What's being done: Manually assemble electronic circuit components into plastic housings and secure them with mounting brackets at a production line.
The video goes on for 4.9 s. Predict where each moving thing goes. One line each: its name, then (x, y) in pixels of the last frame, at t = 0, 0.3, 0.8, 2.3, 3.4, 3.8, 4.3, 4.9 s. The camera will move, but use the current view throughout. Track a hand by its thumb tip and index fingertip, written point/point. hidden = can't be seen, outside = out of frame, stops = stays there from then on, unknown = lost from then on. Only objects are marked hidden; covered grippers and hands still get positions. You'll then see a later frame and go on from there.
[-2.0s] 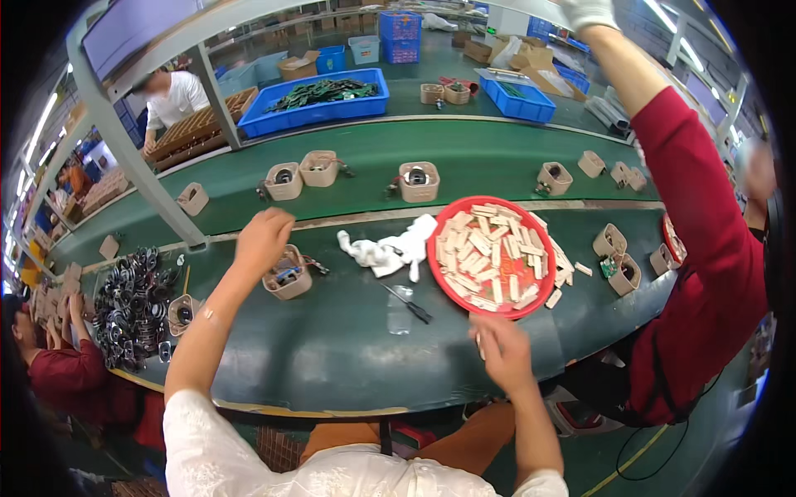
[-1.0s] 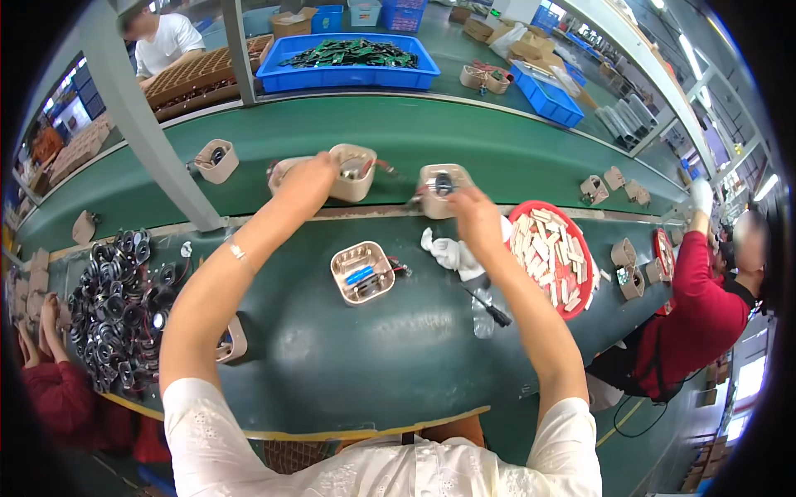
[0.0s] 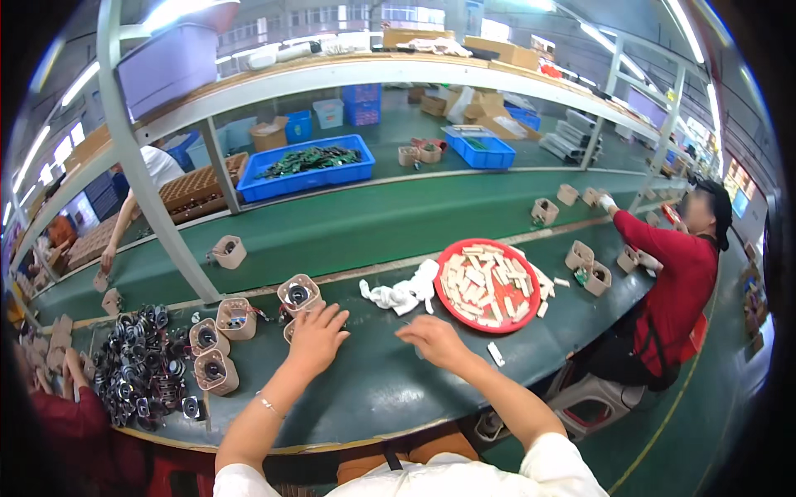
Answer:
white cotton glove: (386, 296) (386, 296) (386, 296) (424, 385) (382, 376) (391, 379) (429, 382) (429, 364)
left hand: (343, 334)/(342, 313) (329, 334)/(323, 329) (377, 326)/(379, 309) (357, 358)/(355, 341) (403, 354)/(402, 349) (403, 367)/(402, 349) (392, 375)/(393, 361) (345, 357)/(345, 352)
right hand: (406, 339)/(401, 334) (434, 332)/(432, 328) (443, 305)/(436, 298) (451, 367)/(441, 362) (427, 363)/(422, 365) (426, 365)/(427, 360) (443, 352)/(435, 359) (441, 328)/(434, 327)

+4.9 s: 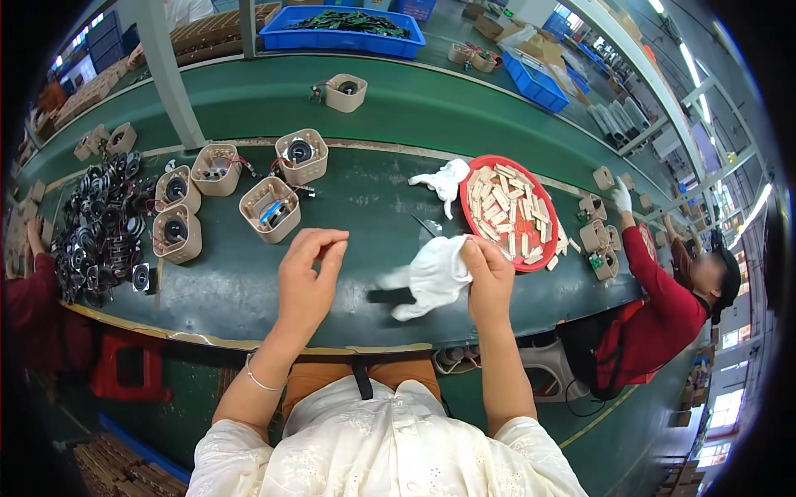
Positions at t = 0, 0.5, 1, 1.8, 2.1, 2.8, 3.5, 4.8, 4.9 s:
white cotton glove: (432, 276) (392, 251) (406, 268) (402, 263) (463, 257) (429, 273) (408, 246) (480, 238) (495, 234)
left hand: (343, 241)/(343, 235) (355, 243)/(367, 232) (360, 245)/(372, 252) (448, 292)/(448, 286) (448, 311)/(451, 308) (401, 250)/(402, 242) (430, 282)/(429, 277) (484, 296)/(485, 290) (490, 276)/(491, 266)
right hand: (465, 241)/(455, 236) (373, 303)/(368, 288) (441, 247)/(433, 247) (397, 301)/(388, 280) (462, 268)/(450, 242) (455, 291)/(449, 266) (428, 284)/(415, 254) (459, 251)/(456, 227) (480, 244)/(476, 227)

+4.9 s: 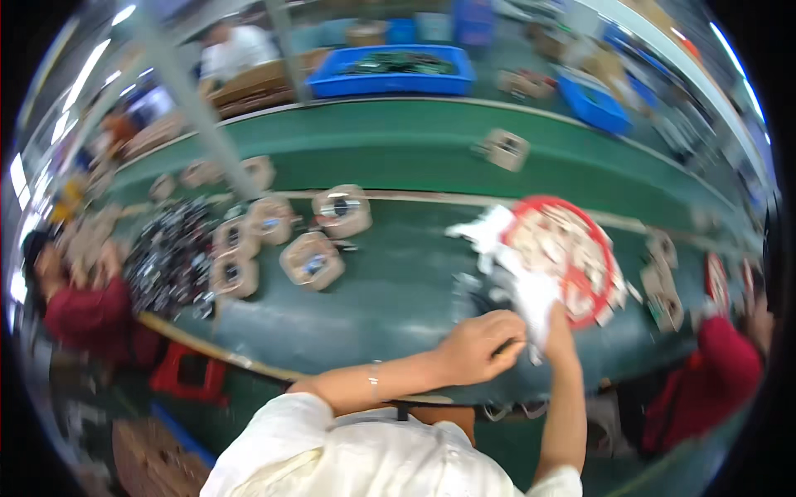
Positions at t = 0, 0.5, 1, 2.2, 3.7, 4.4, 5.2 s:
left hand: (517, 343)/(517, 333) (391, 286)/(387, 278) (412, 313)/(393, 306) (447, 377)/(443, 373) (404, 327)/(418, 320) (432, 354)/(432, 357) (465, 364)/(459, 352)
right hand: (519, 304)/(518, 284) (406, 313)/(386, 298) (373, 242)/(368, 229) (364, 273)/(344, 248) (491, 301)/(449, 264) (511, 328)/(501, 284) (439, 282)/(448, 259)

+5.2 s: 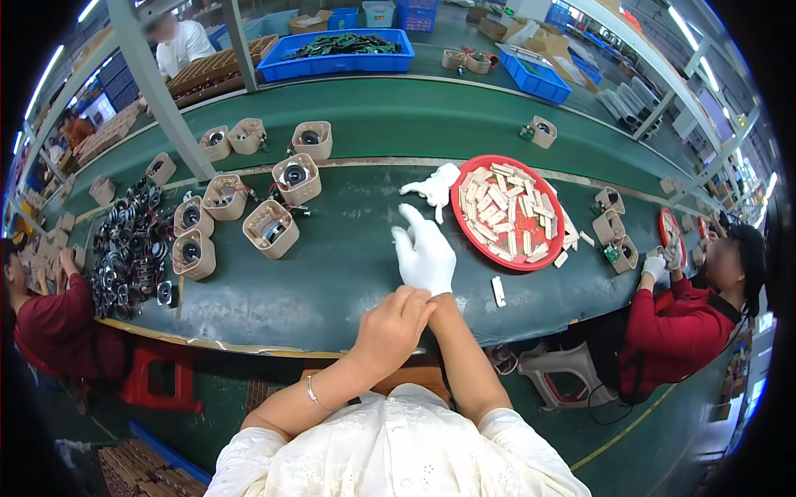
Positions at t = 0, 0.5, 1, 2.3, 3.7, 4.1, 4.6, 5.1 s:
white cotton glove: (435, 188) (435, 188) (435, 188) (435, 188) (438, 181) (409, 261) (389, 248) (385, 258)
left hand: (431, 307)/(423, 294) (448, 340)/(444, 337) (422, 257)/(422, 239) (425, 281)/(426, 266) (440, 178)/(437, 168) (404, 256)/(416, 227) (394, 287)/(394, 276) (384, 281)/(380, 264)
right hand: (393, 234)/(399, 210) (390, 254)/(396, 223) (477, 237)/(447, 227) (472, 268)/(449, 253) (496, 274)/(476, 269) (431, 254)/(426, 246) (397, 262)/(398, 251) (399, 268)/(398, 256)

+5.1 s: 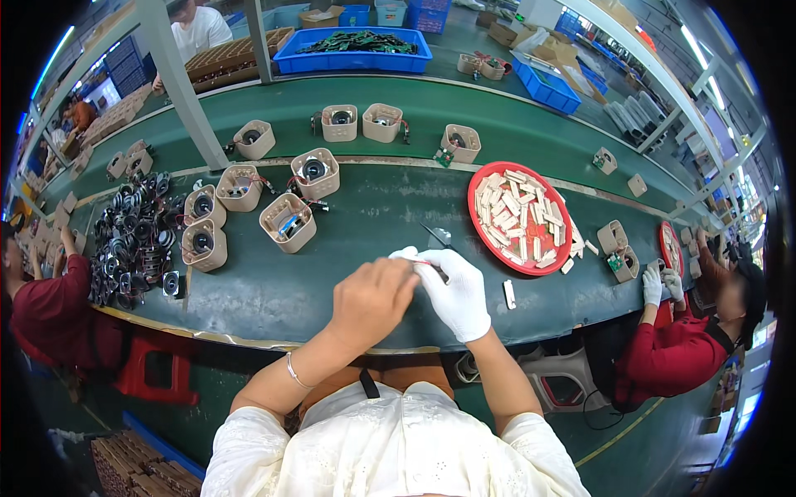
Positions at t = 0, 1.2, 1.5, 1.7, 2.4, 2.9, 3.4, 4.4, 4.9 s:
white cotton glove: (405, 257) (437, 267) (398, 240) (407, 249) hidden hidden hidden hidden hidden
left hand: (404, 280)/(403, 263) (436, 287)/(456, 278) (377, 233)/(390, 215) (389, 241)/(410, 226) (350, 243)/(410, 246) (412, 340)/(434, 295) (406, 388)/(441, 328) (394, 242)/(421, 212) (391, 259)/(503, 260)
right hand: (419, 268)/(419, 256) (386, 301)/(388, 287) (405, 301)/(406, 294) (388, 307)/(387, 299) (429, 291)/(444, 269) (400, 299)/(386, 297) (368, 332)/(363, 326) (393, 325)/(392, 318) (424, 302)/(411, 289)

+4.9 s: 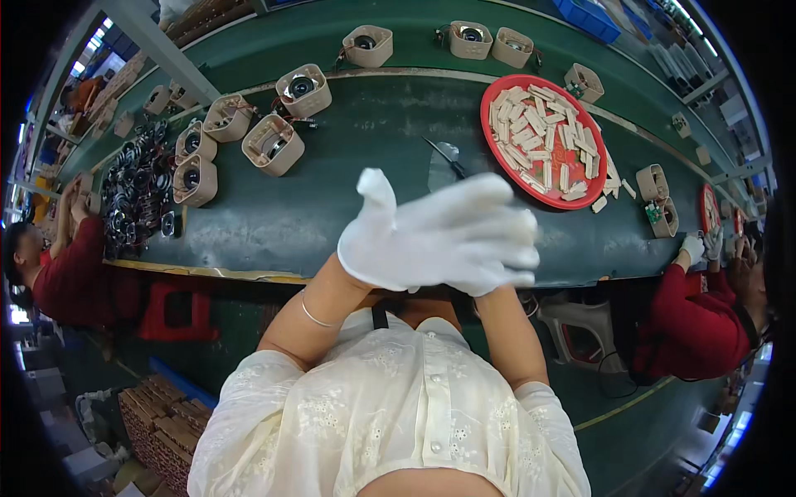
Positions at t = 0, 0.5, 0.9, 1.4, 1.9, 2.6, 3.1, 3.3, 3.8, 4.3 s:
beige plastic housing with speaker: (303, 91) (303, 91) (303, 91) (303, 91) (303, 91) (303, 91) (293, 83) (267, 91) (271, 98) (271, 98)
beige housing with blue battery: (272, 145) (272, 145) (272, 145) (272, 145) (272, 145) (272, 145) (257, 143) (233, 154) (243, 154) (243, 154)
beige plastic housing with speaker: (368, 46) (368, 46) (368, 46) (368, 46) (368, 46) (368, 46) (368, 46) (368, 46) (500, 30) (460, 74)
black-handled screwdriver: (450, 162) (450, 162) (450, 162) (450, 162) (450, 162) (450, 162) (454, 156) (452, 152) (452, 158) (506, 183)
left hand: (348, 171)/(502, 177) (343, 272)/(487, 256) (358, 141)/(365, 90) (387, 145)/(396, 143) (352, 127)/(406, 129) (331, 171)/(452, 155) (340, 100)/(331, 81) (301, 94)/(292, 84) (500, 73)/(494, 65) (394, 145)/(411, 142)
right hand: (424, 227)/(411, 212) (389, 244)/(380, 214) (364, 241)/(371, 222) (371, 218)/(375, 210) (332, 303)/(338, 298) (340, 248)/(333, 241) (465, 169)/(464, 152) (463, 172)/(462, 162) (445, 176)/(455, 171) (500, 176)/(500, 175)

